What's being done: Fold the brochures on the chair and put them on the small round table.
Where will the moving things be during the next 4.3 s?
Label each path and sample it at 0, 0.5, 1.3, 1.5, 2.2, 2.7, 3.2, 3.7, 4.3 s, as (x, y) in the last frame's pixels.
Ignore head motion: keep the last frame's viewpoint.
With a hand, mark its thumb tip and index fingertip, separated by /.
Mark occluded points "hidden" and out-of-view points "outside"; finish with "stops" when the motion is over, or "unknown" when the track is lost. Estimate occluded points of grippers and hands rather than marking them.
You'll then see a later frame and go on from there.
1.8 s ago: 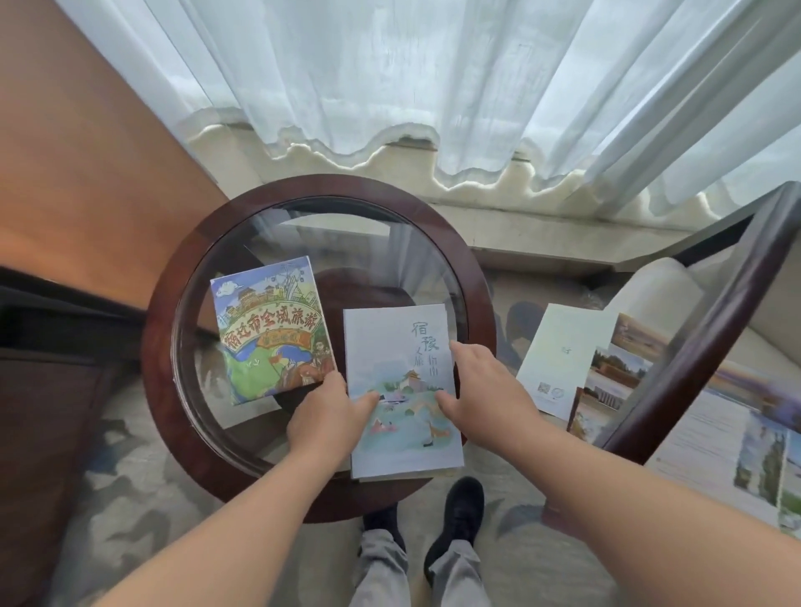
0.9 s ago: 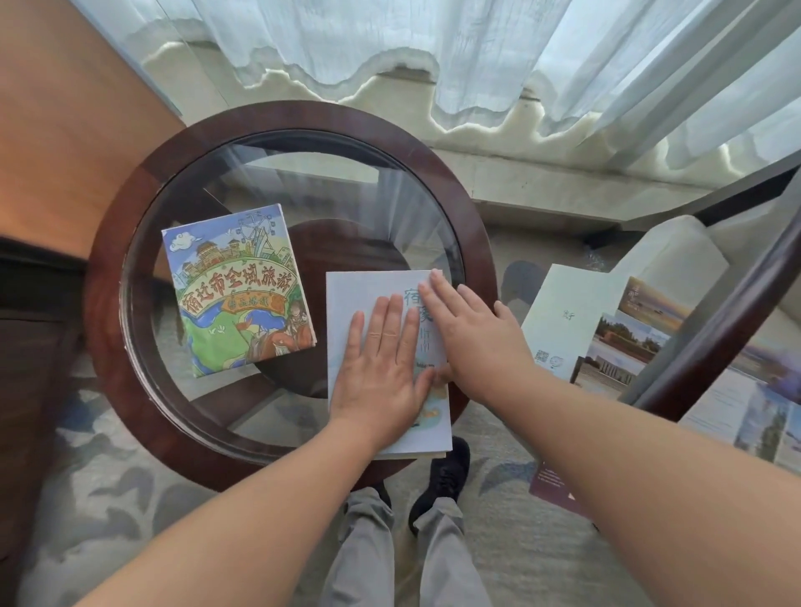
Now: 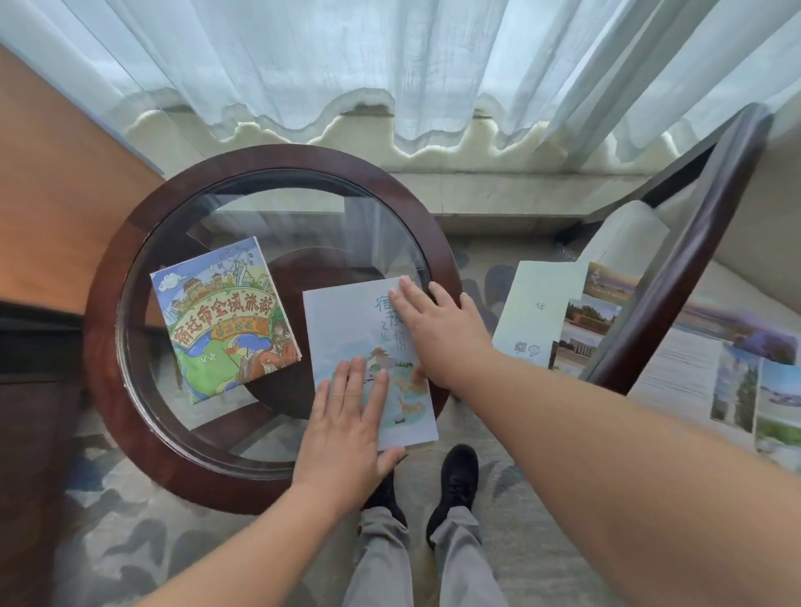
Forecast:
pink brochure with red monument photo: (682, 373) (682, 373) (682, 405) (665, 400) outside outside outside outside (404, 396)
left hand: (406, 438)/(380, 366) (504, 373)/(494, 332) outside outside outside outside outside outside (362, 388)/(342, 365)
right hand: (418, 362)/(396, 281) (615, 407)/(621, 343) outside outside outside outside outside outside (454, 360)/(463, 347)

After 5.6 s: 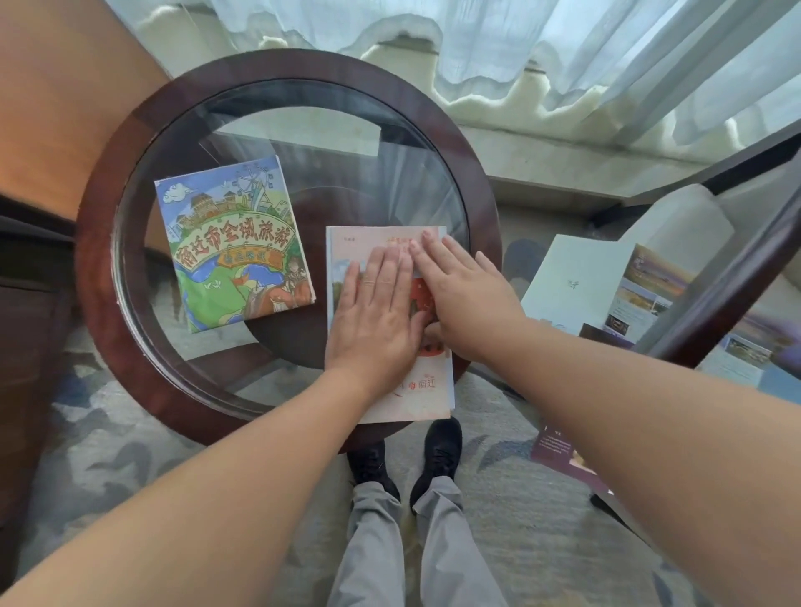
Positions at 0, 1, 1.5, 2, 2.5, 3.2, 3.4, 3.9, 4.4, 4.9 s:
brochure with brown wine jar photo: (595, 438) (595, 438) (595, 438) (595, 438) (622, 423) (732, 458) (738, 470) outside outside (786, 448)
left hand: (424, 307)/(402, 252) (613, 412)/(553, 373) outside (800, 512)/(771, 481) (784, 503)/(761, 473) outside outside outside outside outside
right hand: (421, 322)/(415, 234) (684, 406)/(720, 340) outside outside (794, 491)/outside outside outside outside outside outside

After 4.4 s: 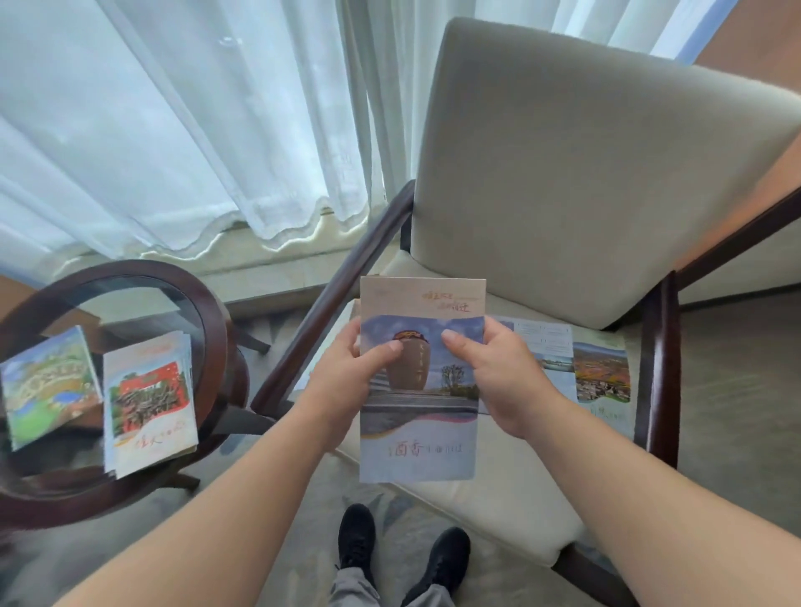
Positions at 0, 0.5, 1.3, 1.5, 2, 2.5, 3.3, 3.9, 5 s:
brochure with brown wine jar photo: (421, 380) (258, 379) (140, 402) (151, 404) (154, 401) stops
left hand: (403, 345)/(390, 320) (209, 366)/(213, 359) (101, 400)/(100, 390) (116, 400)/(105, 380) (124, 397)/(102, 377) (166, 386)/(155, 357) (163, 414)/(166, 394) (357, 344)/(356, 317) (505, 376)/(504, 360)
right hand: (441, 335)/(434, 321) (279, 332)/(270, 329) (157, 365)/(160, 341) (169, 372)/(175, 347) (174, 372)/(178, 334) (175, 388)/(163, 344) (151, 386)/(152, 345) (402, 355)/(408, 332) (539, 381)/(596, 370)

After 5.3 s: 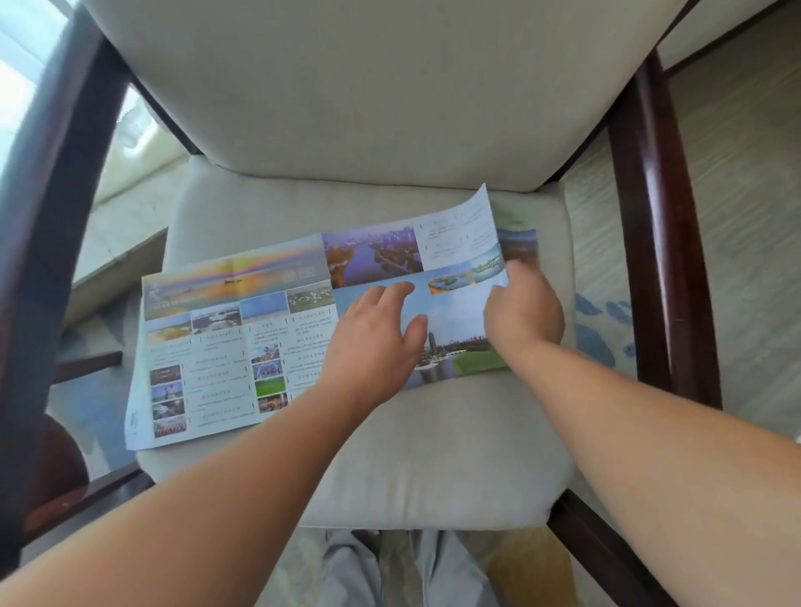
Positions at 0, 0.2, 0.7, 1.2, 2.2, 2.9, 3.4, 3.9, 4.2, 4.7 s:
pale green brochure with landscape photo: (344, 319) (326, 320) (365, 300) (244, 287) hidden outside outside outside outside outside
left hand: (420, 312)/(407, 283) (431, 248)/(419, 256) (299, 265)/(322, 255) outside unknown
right hand: (507, 288)/(499, 287) (442, 299)/(425, 288) (379, 242)/(363, 244) (29, 154)/(225, 79) unknown

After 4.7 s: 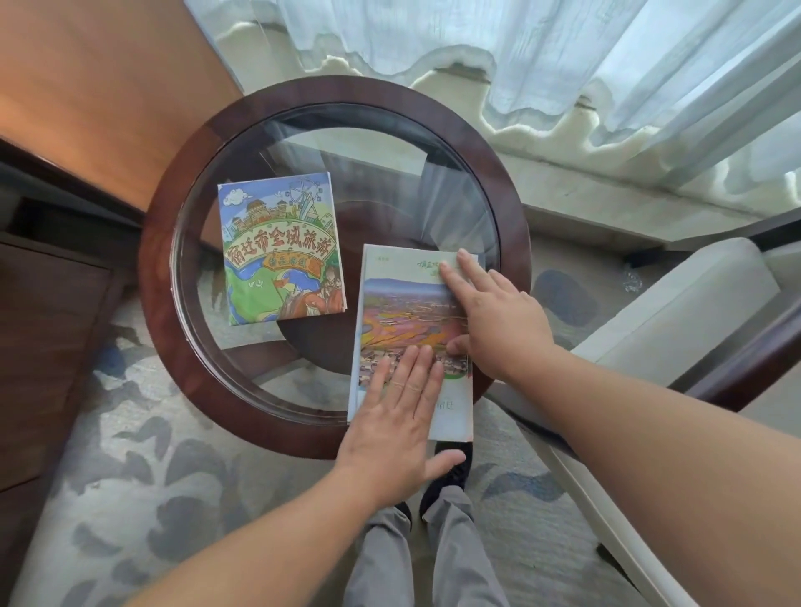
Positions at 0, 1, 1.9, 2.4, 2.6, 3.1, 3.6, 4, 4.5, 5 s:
pale green brochure with landscape photo: (413, 340) (413, 340) (413, 340) (413, 340) (413, 340) (413, 340) (412, 430) (414, 433) stops
colorful cartoon tourist map: (282, 248) (282, 248) (298, 249) (366, 264) (410, 326) (416, 332) stops
left hand: (463, 444)/(435, 358) (283, 277)/(240, 274) (291, 270)/(234, 271) (307, 278)/(314, 279) (360, 328)/(357, 340) (385, 326)/(352, 323) (391, 323)/(362, 321) (392, 324)/(359, 321) (400, 326)/(380, 330) (399, 325)/(388, 320)
right hand: (448, 344)/(445, 256) (419, 343)/(441, 263) (395, 360)/(410, 280) (461, 287)/(465, 284) (444, 307)/(457, 313) (447, 329)/(470, 324) (454, 335)/(472, 324) (445, 335)/(461, 333) (440, 333)/(461, 334) (449, 330)/(466, 333)

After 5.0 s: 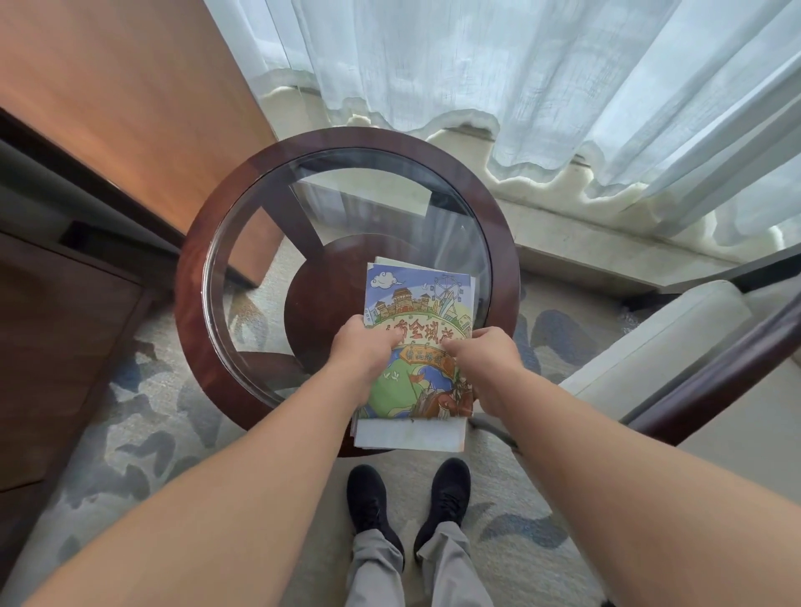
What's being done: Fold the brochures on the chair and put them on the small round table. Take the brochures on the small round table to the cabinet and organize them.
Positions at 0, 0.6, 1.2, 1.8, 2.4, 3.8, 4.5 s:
pale green brochure with landscape photo: (411, 433) (235, 457) hidden hidden hidden outside outside
colorful cartoon tourist map: (417, 342) (239, 246) hidden hidden hidden outside outside
left hand: (399, 333)/(390, 329) (193, 249)/(191, 220) unknown
right hand: (444, 340)/(459, 343) (280, 199)/(261, 183) unknown

